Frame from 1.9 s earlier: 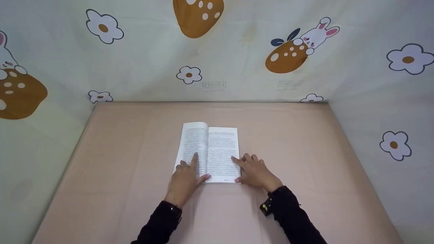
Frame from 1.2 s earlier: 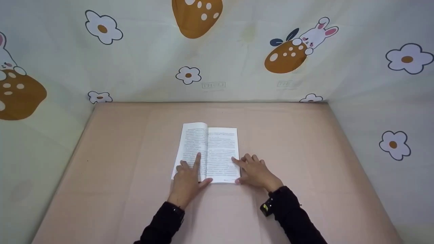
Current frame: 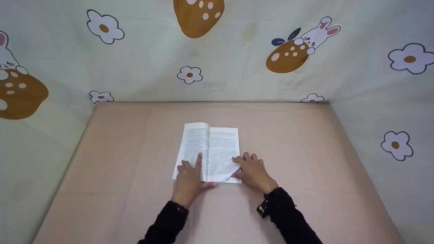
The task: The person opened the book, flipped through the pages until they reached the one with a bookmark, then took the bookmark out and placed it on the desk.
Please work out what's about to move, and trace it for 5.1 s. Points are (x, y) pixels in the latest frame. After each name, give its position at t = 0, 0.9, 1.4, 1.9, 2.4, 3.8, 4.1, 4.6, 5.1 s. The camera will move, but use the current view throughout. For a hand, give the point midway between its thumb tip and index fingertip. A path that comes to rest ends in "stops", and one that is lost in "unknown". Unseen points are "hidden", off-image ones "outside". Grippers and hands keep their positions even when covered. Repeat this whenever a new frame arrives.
left hand: (205, 172) (205, 171) (201, 165) (186, 167) (184, 164) (194, 169) (196, 169) (200, 167) (200, 168)

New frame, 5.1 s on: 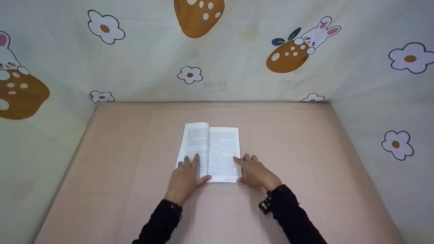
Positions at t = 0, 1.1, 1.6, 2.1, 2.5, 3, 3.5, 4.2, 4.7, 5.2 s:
left hand: (201, 167) (204, 172) (205, 172) (202, 170) (199, 164) (187, 164) (190, 164) (194, 165) (199, 167) (203, 169)
right hand: (233, 172) (232, 168) (233, 163) (230, 165) (231, 169) (231, 169) (231, 169) stops

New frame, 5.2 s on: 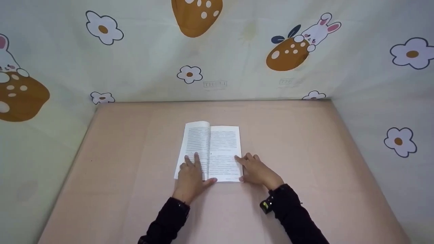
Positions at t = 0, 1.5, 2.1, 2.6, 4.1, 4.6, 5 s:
left hand: (204, 169) (208, 170) (209, 170) (208, 169) (191, 164) (185, 164) (192, 164)
right hand: (235, 170) (232, 169) (233, 168) (233, 160) (232, 171) stops

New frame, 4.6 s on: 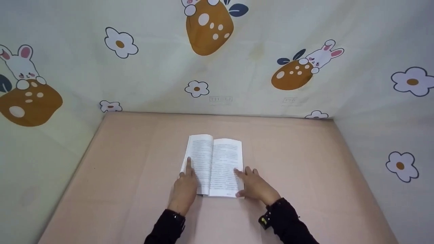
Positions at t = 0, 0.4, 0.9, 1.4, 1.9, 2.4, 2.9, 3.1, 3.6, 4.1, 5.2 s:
left hand: (187, 177) (194, 177) (198, 180) (203, 180) (206, 180) (209, 179) (210, 182) (211, 184) (211, 183) (209, 180) (190, 176)
right hand: (233, 184) (233, 185) (233, 185) (233, 185) (234, 185) (235, 186) (235, 185) (234, 184) (234, 179) (235, 173) (233, 184)

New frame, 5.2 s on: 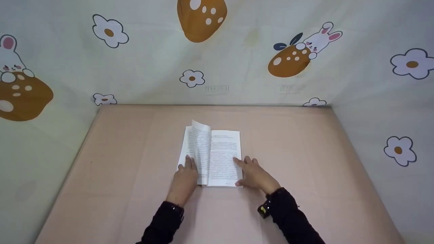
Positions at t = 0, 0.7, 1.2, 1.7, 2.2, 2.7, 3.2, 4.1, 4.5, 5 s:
left hand: (188, 167) (188, 166) (191, 166) (202, 168) (211, 171) (213, 174) (212, 174) (198, 165) (189, 166) (195, 166)

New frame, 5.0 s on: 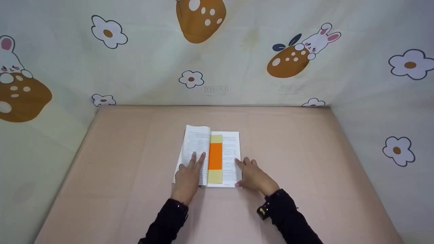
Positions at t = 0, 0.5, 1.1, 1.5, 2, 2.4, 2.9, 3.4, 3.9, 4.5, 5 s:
yellow and orange bookmark: (216, 158) (216, 158) (215, 157) (215, 156) (216, 156) (232, 157) (254, 156) (261, 156) stops
right hand: (233, 175) (233, 176) (219, 180) (214, 171) (217, 172) (236, 172) (259, 171) (268, 171) stops

